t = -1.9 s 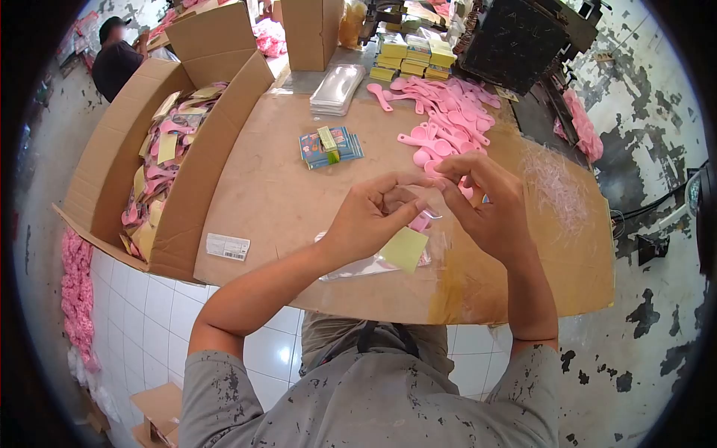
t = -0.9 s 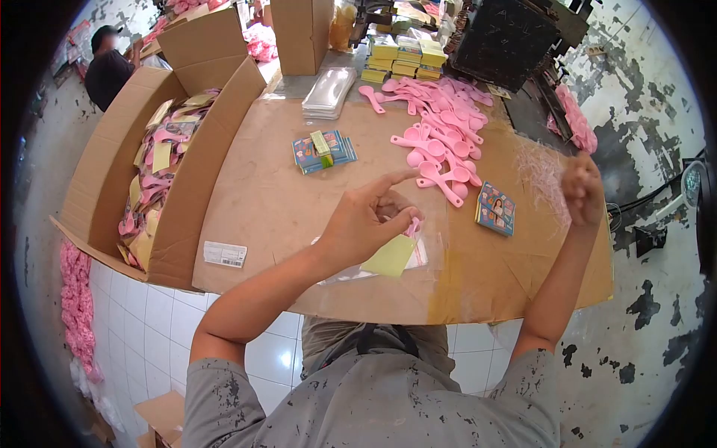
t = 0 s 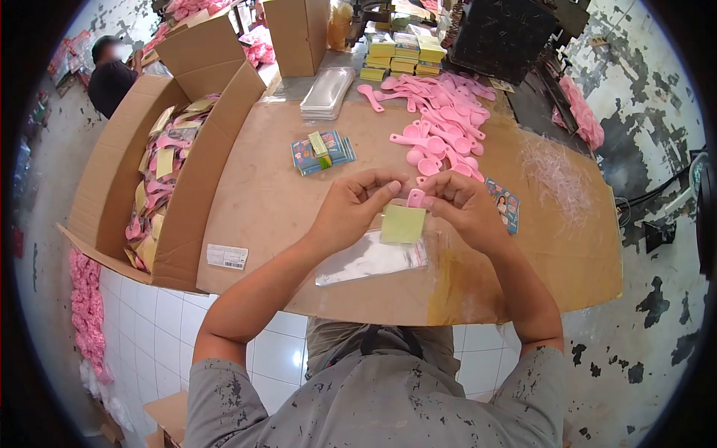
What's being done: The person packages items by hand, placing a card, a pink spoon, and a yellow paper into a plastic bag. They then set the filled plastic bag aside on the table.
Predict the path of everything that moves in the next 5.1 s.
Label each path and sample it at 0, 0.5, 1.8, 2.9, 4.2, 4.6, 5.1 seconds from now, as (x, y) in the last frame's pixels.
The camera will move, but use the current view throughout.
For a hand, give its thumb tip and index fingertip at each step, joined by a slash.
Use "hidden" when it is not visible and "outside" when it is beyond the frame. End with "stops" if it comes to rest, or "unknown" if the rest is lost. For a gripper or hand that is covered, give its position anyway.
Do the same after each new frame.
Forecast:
clear plastic bag: (372, 258) (372, 258) (372, 258) (372, 258) (380, 249) (376, 244) (373, 231)
blue printed card with yellow back: (505, 206) (505, 206) (505, 206) (497, 207) (439, 247) (428, 261) (437, 237)
left hand: (395, 189)/(405, 181) (392, 196)/(402, 186) (397, 189)/(401, 175) (396, 219)/(399, 196) (391, 236)/(389, 225) (392, 228)/(390, 213) (392, 191)/(393, 178)
right hand: (427, 204)/(422, 189) (439, 197)/(434, 191) (431, 206)/(426, 185) (504, 208)/(505, 189) (454, 246)/(454, 239) (444, 258)/(441, 250) (445, 237)/(441, 228)

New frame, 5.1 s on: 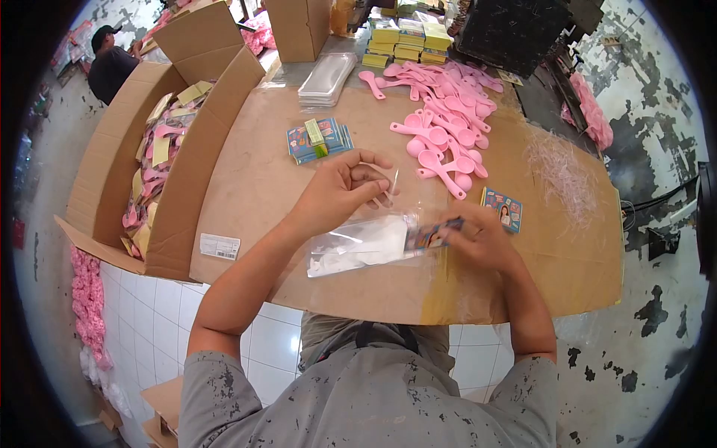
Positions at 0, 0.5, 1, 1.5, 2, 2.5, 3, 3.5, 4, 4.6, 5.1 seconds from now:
clear plastic bag: (364, 227) (363, 234) (369, 234) (374, 236) (382, 234) (376, 232) (382, 232) (382, 239) (407, 217) (382, 241) (384, 245)
blue printed card with yellow back: (434, 234) (445, 198) (452, 198) (432, 220) (387, 235) (381, 225) (385, 231) (385, 249) (386, 246) (388, 241) (388, 247)
pink plastic spoon: hidden hidden hidden (432, 167) (432, 167) (439, 181) (435, 206) (384, 234) (425, 201) (378, 275) (366, 272)
left hand: (388, 184)/(390, 171) (400, 206)/(402, 175) (403, 212)/(406, 178) (406, 219)/(412, 182) (401, 213)/(408, 189) (398, 198)/(403, 180) (401, 209)/(407, 195) (402, 211)/(414, 201) (399, 213)/(417, 181) (394, 205)/(406, 173) (392, 218)/(409, 177)
right hand: (443, 234)/(439, 224) (459, 197)/(461, 176) (465, 193)/(468, 178) (444, 211)/(442, 188) (434, 203)/(435, 203) (457, 189)/(453, 181) (460, 198)/(451, 190) (426, 211)/(390, 168) (437, 196)/(433, 185) (424, 174)/(421, 156) (429, 167)/(429, 154)

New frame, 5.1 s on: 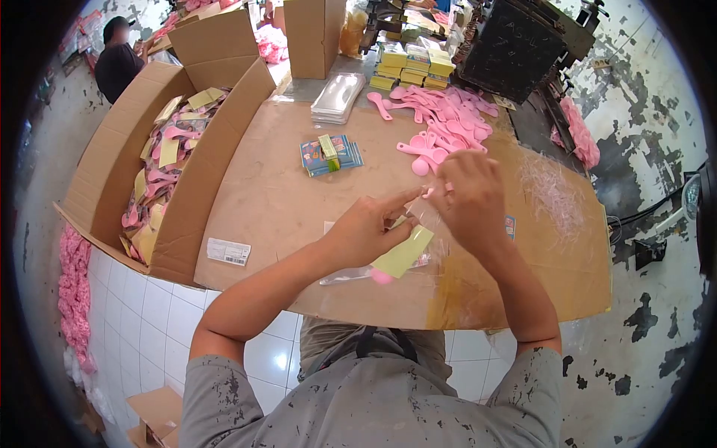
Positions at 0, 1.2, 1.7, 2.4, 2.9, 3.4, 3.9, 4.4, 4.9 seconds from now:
clear plastic bag: (404, 249) (419, 231) (421, 238) (421, 226) (277, 73) hidden hidden hidden hidden
blue printed card with yellow back: (404, 252) (419, 231) (421, 239) (421, 225) (271, 76) hidden hidden hidden hidden
pink plastic spoon: (384, 274) hidden (423, 264) (358, 144) (303, 54) hidden hidden hidden hidden
clear plastic bag: hidden (379, 255) (379, 255) (379, 255) (379, 255) (387, 252) (391, 244) (389, 233) (392, 237)
blue printed card with yellow back: (508, 222) (508, 222) (508, 222) (508, 222) (508, 222) (500, 223) (495, 215) (430, 252) (454, 207)
left hand: (405, 227)/(421, 191) (413, 206)/(421, 202) (405, 218)/(415, 210) (407, 208)/(416, 195) (286, 106)/(294, 92) (404, 238)/(407, 220) (405, 231)/(405, 209) (403, 210)/(400, 203) (412, 218)/(412, 196)
right hand: (441, 182)/(442, 171) (436, 211)/(432, 201) (445, 217)/(437, 211) (437, 228)/(431, 206) (486, 196)/(482, 178) (499, 220)/(503, 207) (495, 208)/(498, 201) (436, 259)/(428, 247) (463, 216)/(462, 195)

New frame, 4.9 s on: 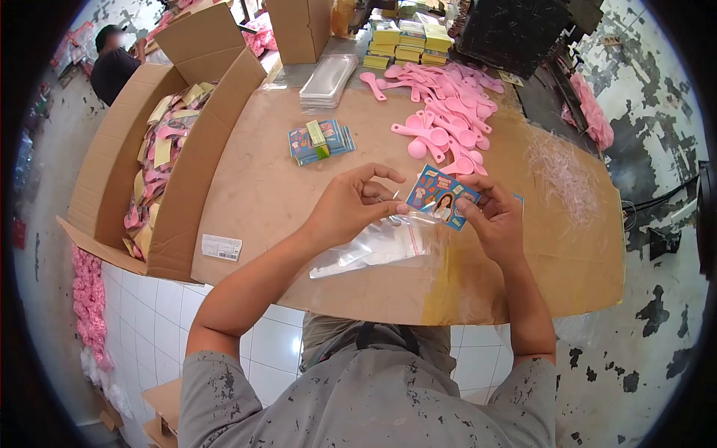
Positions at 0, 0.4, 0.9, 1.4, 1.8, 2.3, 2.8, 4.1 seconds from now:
clear plastic bag: (370, 233) (379, 239) (375, 242) (392, 238) (393, 234) (387, 235) (392, 242) (385, 254)
blue printed card with yellow back: (443, 197) (437, 213) (435, 226) (393, 235) (392, 235) (385, 237) (391, 243) (370, 270)
pink plastic spoon: (451, 169) (451, 169) (451, 169) (451, 169) (441, 175) (450, 178) (433, 187) hidden
left hand: (402, 208)/(403, 183) (409, 228)/(414, 186) (412, 229)/(416, 184) (410, 220)/(411, 179) (408, 218)/(413, 181) (407, 220)/(415, 184) (410, 221)/(417, 196) (407, 218)/(418, 182)
right hand: (461, 204)/(459, 181) (452, 206)/(445, 191) (454, 216)/(444, 203) (421, 234)/(422, 215) (446, 191)/(441, 179) (454, 166)/(450, 147) (440, 175)/(449, 137) (438, 177)/(436, 159)

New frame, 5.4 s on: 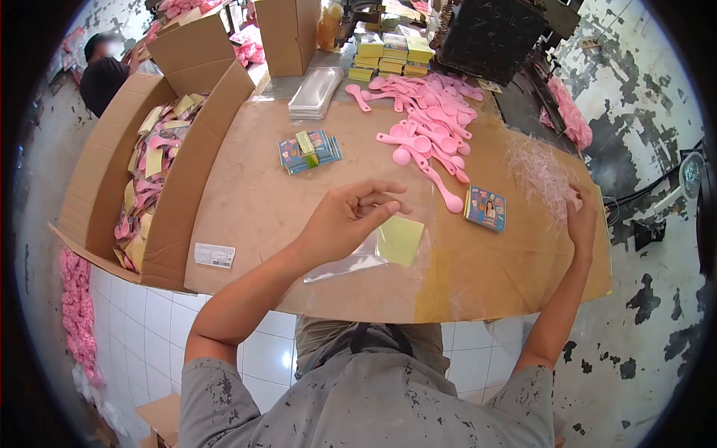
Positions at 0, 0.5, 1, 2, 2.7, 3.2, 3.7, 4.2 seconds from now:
clear plastic bag: (399, 234) (395, 228) (406, 224) (407, 231) (394, 195) hidden hidden hidden
blue printed card with yellow back: (399, 240) (394, 231) (405, 227) (406, 232) (394, 194) hidden hidden hidden
clear plastic bag: hidden (355, 252) (355, 252) (355, 252) (355, 252) (355, 252) (363, 243) (360, 237)
blue printed card with yellow back: (486, 208) (486, 208) (486, 208) (486, 208) (485, 208) (485, 208) (483, 197) (436, 201)
left hand: (394, 209)/(403, 192) (389, 198)/(395, 193) (389, 204)/(398, 195) (391, 204)/(401, 197) (383, 196)/(389, 186) (374, 209)/(375, 186) (379, 222)/(378, 207) (385, 206)/(387, 203)
right hand: (571, 201)/(573, 183) (414, 213)/(410, 194) (430, 204)/(423, 195) (429, 204)/(424, 192) (438, 203)/(432, 173) (493, 203)/(494, 188) (498, 198)/(500, 193) (450, 204)/(450, 177)

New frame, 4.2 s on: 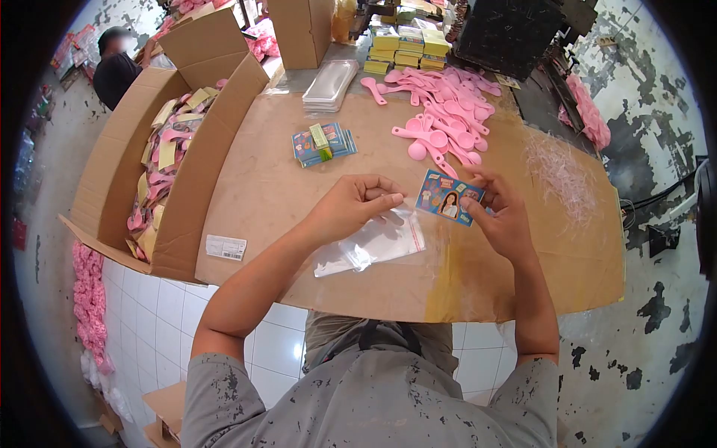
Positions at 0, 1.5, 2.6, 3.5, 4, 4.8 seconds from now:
clear plastic bag: (370, 233) (368, 239) (397, 227) (396, 235) (419, 226) (401, 233)
blue printed card with yellow back: (449, 198) (439, 211) (399, 227) (403, 238) (406, 239) (413, 240)
pink plastic spoon: (446, 168) (446, 168) (454, 172) (395, 240) (433, 217) hidden
left hand: (399, 201)/(401, 199) (406, 214)/(413, 189) (408, 212)/(414, 197) (412, 216)/(424, 207) (415, 232)/(429, 192) (408, 211)/(423, 197)
right hand: (465, 202)/(466, 173) (459, 205)/(450, 187) (459, 180)/(456, 159) (443, 205)/(439, 179) (454, 203)/(453, 195) (434, 188)/(433, 178)

